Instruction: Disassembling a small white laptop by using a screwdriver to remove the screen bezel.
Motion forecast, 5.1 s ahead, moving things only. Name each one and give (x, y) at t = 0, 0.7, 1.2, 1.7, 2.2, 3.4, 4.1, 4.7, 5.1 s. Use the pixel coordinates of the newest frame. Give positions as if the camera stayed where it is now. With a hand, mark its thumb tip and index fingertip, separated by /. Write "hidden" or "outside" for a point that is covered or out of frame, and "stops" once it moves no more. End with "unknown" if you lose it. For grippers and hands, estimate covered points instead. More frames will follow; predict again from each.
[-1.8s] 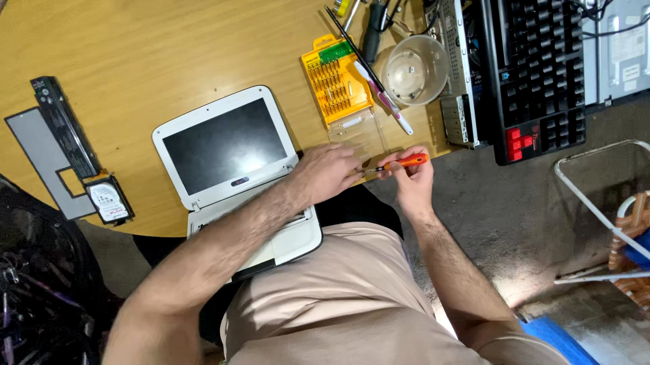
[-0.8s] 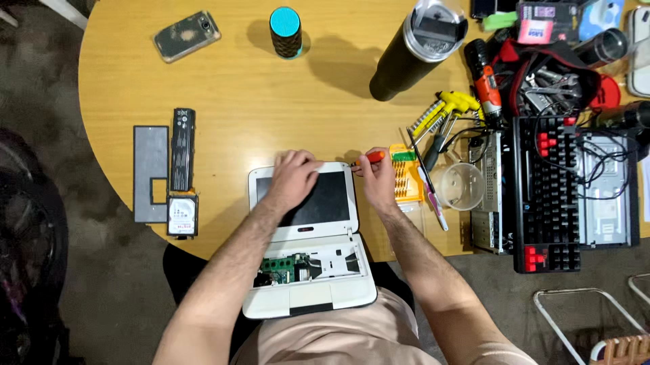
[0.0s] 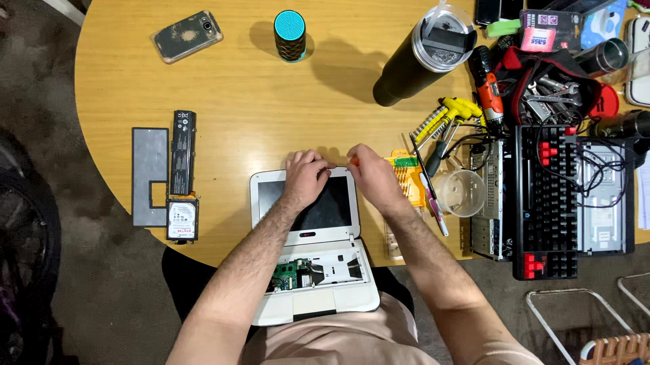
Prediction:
small white laptop: (310, 241) (310, 241) (310, 240) (311, 240) (311, 239) (308, 254) (308, 254) (306, 254) (303, 254)
orange-handled screwdriver: (353, 161) hidden hidden hidden hidden (353, 180) (362, 179) (387, 226) (386, 238)
left hand: (329, 171)/(330, 170) (330, 169)/(332, 167) (330, 170)/(333, 168) (332, 171)/(332, 170) (332, 170)/(332, 169) (334, 182)/(338, 180) (346, 188)/(346, 183) (347, 184)/(346, 181) (343, 179)/(338, 176)
right hand: (349, 167)/(352, 156) (348, 162)/(349, 154) (336, 161)/(352, 152) (349, 162)/(343, 153) (344, 155)/(357, 146) (353, 184)/(348, 173) (355, 183)/(354, 171) (376, 223)/(379, 216) (378, 232)/(382, 228)

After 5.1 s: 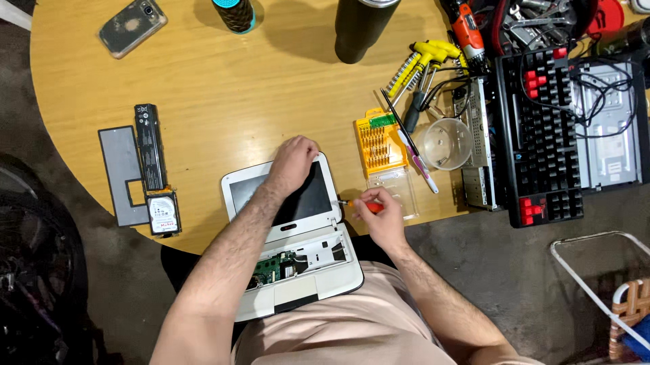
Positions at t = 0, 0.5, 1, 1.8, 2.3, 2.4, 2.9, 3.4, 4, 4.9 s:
orange-handled screwdriver: (368, 206) (339, 157) (359, 166) (430, 212) (423, 209) (423, 208) (408, 198) (252, 160) (238, 162) (218, 166)
left hand: (319, 152)/(314, 150) (305, 151)/(307, 148) (306, 151)/(309, 148) (309, 153)/(310, 151) (309, 153)/(310, 151) (309, 154)/(310, 151) (229, 171)/(229, 162) (224, 187)/(221, 178) (224, 183)/(224, 179) (227, 184)/(226, 181)
right hand: (358, 202)/(362, 197) (338, 160)/(334, 153) (354, 165)/(356, 160) (418, 208)/(422, 204) (401, 211)/(414, 205) (397, 209)/(409, 205) (401, 194)/(396, 193) (241, 168)/(241, 159) (229, 169)/(231, 162) (214, 176)/(215, 166)

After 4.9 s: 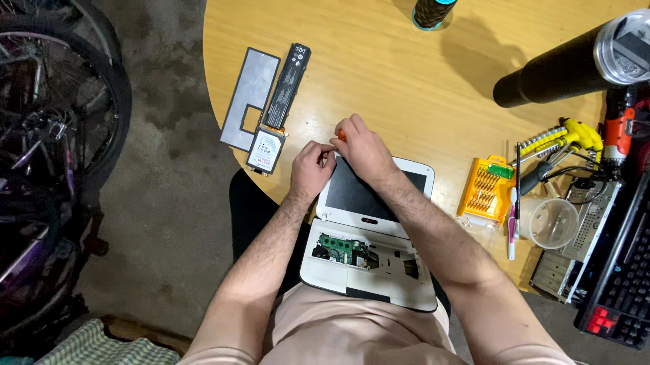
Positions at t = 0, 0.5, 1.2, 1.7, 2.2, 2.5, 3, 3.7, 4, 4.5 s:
orange-handled screwdriver: (341, 135) (342, 134) (342, 132) (344, 138) (342, 135) (345, 135) (344, 139) (363, 139) stops
left hand: (330, 153)/(333, 149) (337, 145)/(343, 141) (342, 143)/(342, 138) (344, 146)/(340, 138) (345, 144)/(342, 141) (346, 149)/(343, 134) (343, 148)/(339, 142) (334, 154)/(333, 147) stops
right hand: (332, 141)/(339, 133) (330, 139)/(326, 131) (342, 130)/(333, 118) (336, 141)/(334, 135) (340, 137)/(336, 120) (342, 140)/(338, 125) (337, 148)/(338, 129) (356, 138)/(366, 129) stops

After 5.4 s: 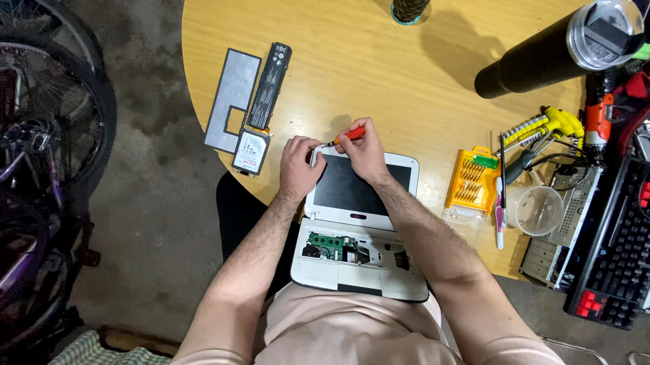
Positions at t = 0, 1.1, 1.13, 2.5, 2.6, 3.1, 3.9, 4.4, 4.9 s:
orange-handled screwdriver: (348, 136) (325, 135) (323, 136) (362, 129) (379, 135) (503, 246) (489, 252) (449, 211) (330, 197)
left hand: (318, 153)/(318, 145) (327, 146)/(324, 147) (326, 146)/(323, 147) (324, 153)/(321, 137) (321, 153)/(320, 137) (315, 151)/(319, 138) (312, 151)/(318, 141) (298, 166)/(294, 158) (310, 210)/(302, 194)
right hand: (342, 137)/(351, 128) (323, 144)/(324, 129) (322, 144)/(323, 129) (353, 128)/(359, 125) (371, 134)/(375, 130) (475, 244)/(501, 243) (467, 247)/(481, 246) (430, 213)/(441, 207) (321, 208)/(326, 196)

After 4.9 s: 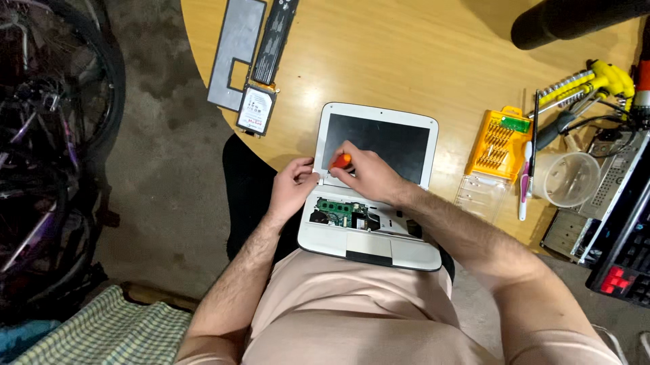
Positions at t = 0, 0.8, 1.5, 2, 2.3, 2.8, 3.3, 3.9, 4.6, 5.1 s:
left hand: (319, 176)/(312, 160) (321, 179)/(316, 157) (323, 177)/(315, 158) (321, 178)/(315, 161) (320, 179)/(316, 159) (325, 179)/(318, 162) (322, 178)/(321, 168) stops
right hand: (331, 173)/(336, 162) (332, 176)/(333, 163) (322, 174)/(330, 171) (319, 169)/(318, 168) (324, 175)/(319, 170) (304, 184)/(318, 164) (317, 179)/(318, 175) (322, 177)/(321, 170) (322, 174)/(322, 168) (327, 174)/(319, 166)

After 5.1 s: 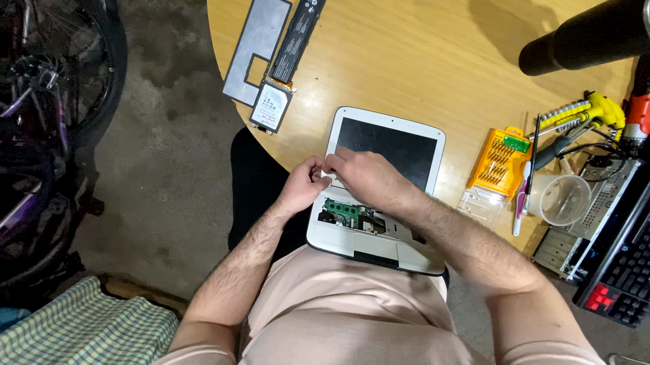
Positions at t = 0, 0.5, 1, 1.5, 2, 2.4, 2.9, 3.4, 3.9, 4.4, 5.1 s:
small white laptop: (381, 195) (378, 193) (364, 192) (361, 193) (362, 193) (364, 194) (373, 193) (376, 193) (373, 192) (372, 192) (382, 195)
orange-handled screwdriver: hidden (400, 189) (497, 241) (495, 247) (477, 231) (463, 218) (446, 202) (445, 201) stops
left hand: (328, 180)/(327, 173) (324, 176)/(324, 161) (317, 157)/(314, 143) (317, 156)/(315, 147) (315, 157)/(313, 148) (315, 157)/(314, 148) (325, 164)/(327, 151) (325, 168)/(328, 149) (322, 163)/(325, 147) (318, 158)/(323, 146) (343, 162)/(341, 135)
right hand: (338, 176)/(331, 167) (392, 195)/(394, 182) (484, 240)/(490, 231) (490, 246)/(489, 240) (475, 237)/(482, 235) (474, 237)/(473, 237) (433, 198)/(435, 185) (425, 201)/(438, 176) (427, 202)/(435, 178) (429, 193)/(434, 178) (425, 199)/(438, 175)

